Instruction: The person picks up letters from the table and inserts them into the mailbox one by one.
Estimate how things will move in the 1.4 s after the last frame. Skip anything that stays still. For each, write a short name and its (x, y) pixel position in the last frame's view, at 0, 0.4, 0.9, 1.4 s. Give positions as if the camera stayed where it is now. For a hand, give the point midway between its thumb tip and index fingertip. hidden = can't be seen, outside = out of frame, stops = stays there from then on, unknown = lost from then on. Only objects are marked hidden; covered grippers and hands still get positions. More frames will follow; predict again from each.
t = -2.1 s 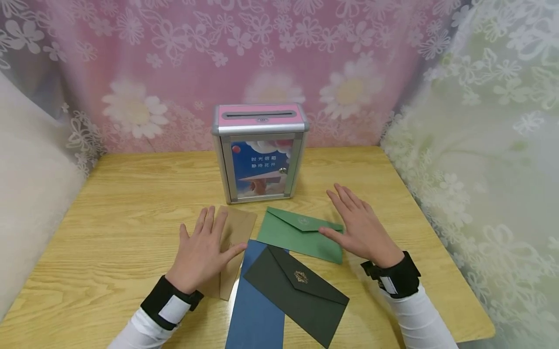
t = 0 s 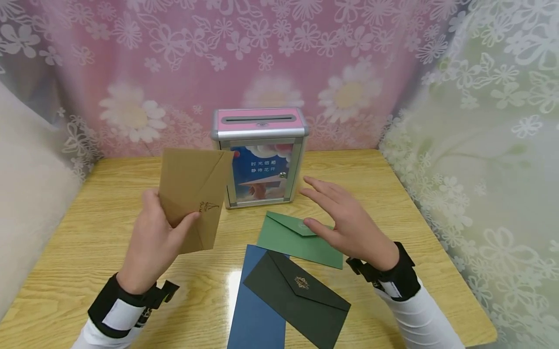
brown kraft envelope: (193, 202) (228, 180) (250, 155) (265, 97)
left hand: (190, 203) (225, 185) (246, 153) (251, 110)
right hand: (307, 206) (280, 186) (277, 162) (295, 111)

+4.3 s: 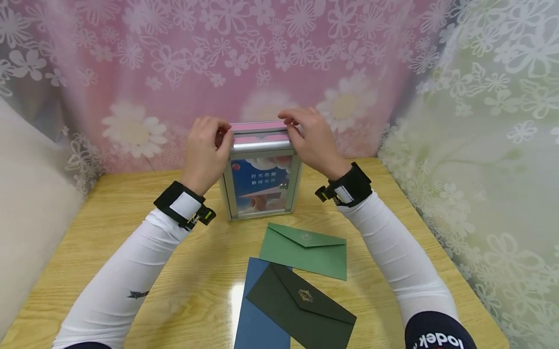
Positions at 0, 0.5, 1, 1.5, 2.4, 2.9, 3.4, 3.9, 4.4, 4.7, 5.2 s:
light green envelope: (305, 250) (305, 250) (305, 250) (305, 250) (305, 248) (306, 248) (304, 242) (300, 222) (303, 196) (301, 188) (297, 177)
left hand: (234, 131) (234, 169) (282, 223) (310, 237) (312, 249) (313, 248) (313, 240) (306, 204) (293, 185) (286, 182) (277, 180)
right hand: (286, 122) (314, 141) (327, 178) (331, 195) (341, 202) (344, 199) (344, 193) (354, 185) (349, 192) (327, 201) (314, 191)

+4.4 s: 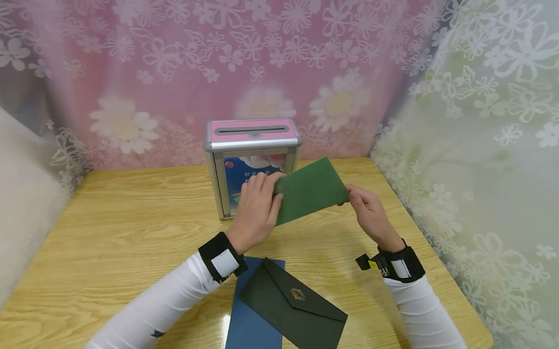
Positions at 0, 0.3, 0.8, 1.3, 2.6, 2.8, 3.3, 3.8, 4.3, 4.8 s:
light green envelope: (297, 195) (296, 188) (292, 176) (288, 161) (258, 67) (256, 68) (257, 99) (262, 114) (256, 112) (253, 121)
left hand: (287, 184) (280, 181) (272, 179) (267, 181) (237, 99) (237, 103) (240, 118) (242, 127) (235, 107) (232, 110)
right hand: (343, 191) (322, 200) (308, 190) (309, 173) (286, 92) (284, 95) (283, 97) (296, 71) (281, 94) (272, 112)

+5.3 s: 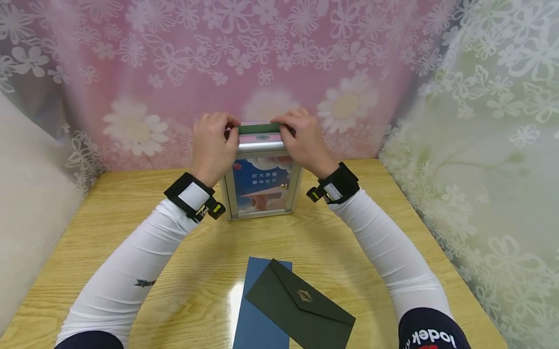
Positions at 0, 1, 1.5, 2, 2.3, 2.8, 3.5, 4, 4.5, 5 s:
dark olive envelope with gold emblem: (300, 311) (300, 311) (300, 311) (300, 311) (302, 307) (298, 300) (300, 296) (298, 265) (298, 223) (292, 185)
left hand: (242, 126) (240, 178) (285, 250) (303, 290) (300, 287) (297, 283) (298, 279) (290, 245) (281, 222) (276, 195)
right hand: (279, 124) (317, 134) (326, 172) (327, 192) (327, 197) (327, 199) (328, 197) (332, 193) (325, 204) (312, 211)

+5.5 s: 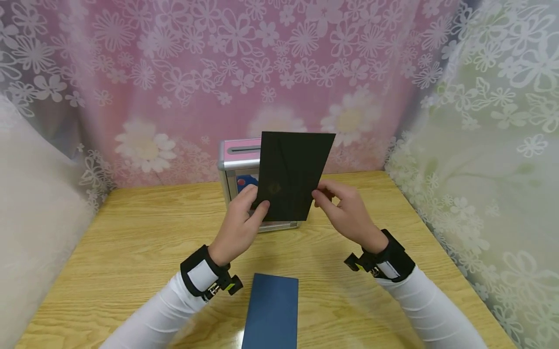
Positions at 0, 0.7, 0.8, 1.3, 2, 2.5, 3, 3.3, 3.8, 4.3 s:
dark olive envelope with gold emblem: (290, 180) (280, 120) (276, 112) (268, 93) (265, 110) (268, 124) (267, 132) (263, 135) (262, 142) (261, 146)
left hand: (276, 197) (258, 135) (255, 128) (247, 112) (245, 124) (249, 136) (248, 131) (242, 122) (243, 140) (244, 147)
right hand: (316, 194) (310, 137) (308, 129) (298, 110) (293, 119) (303, 81) (290, 106) (284, 121) (282, 134) (283, 142)

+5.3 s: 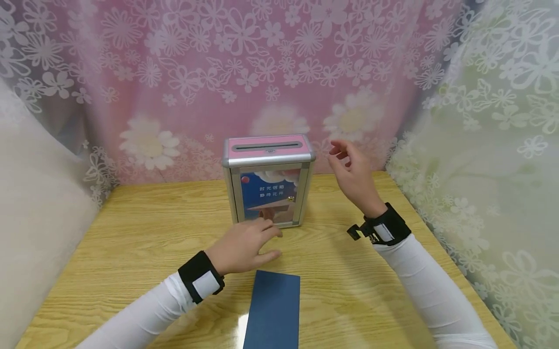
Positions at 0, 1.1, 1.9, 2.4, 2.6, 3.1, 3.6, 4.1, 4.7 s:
blue envelope: (273, 325) (271, 319) (269, 306) (273, 289) (276, 278) (280, 271) (285, 239) (294, 221) (291, 196)
left hand: (284, 244) (280, 290) (279, 274) (282, 250) (283, 242) (288, 230) (278, 219) (278, 226) (272, 206)
right hand: (332, 149) (331, 196) (322, 211) (307, 231) (301, 235) (299, 232) (312, 209) (322, 189) (316, 198)

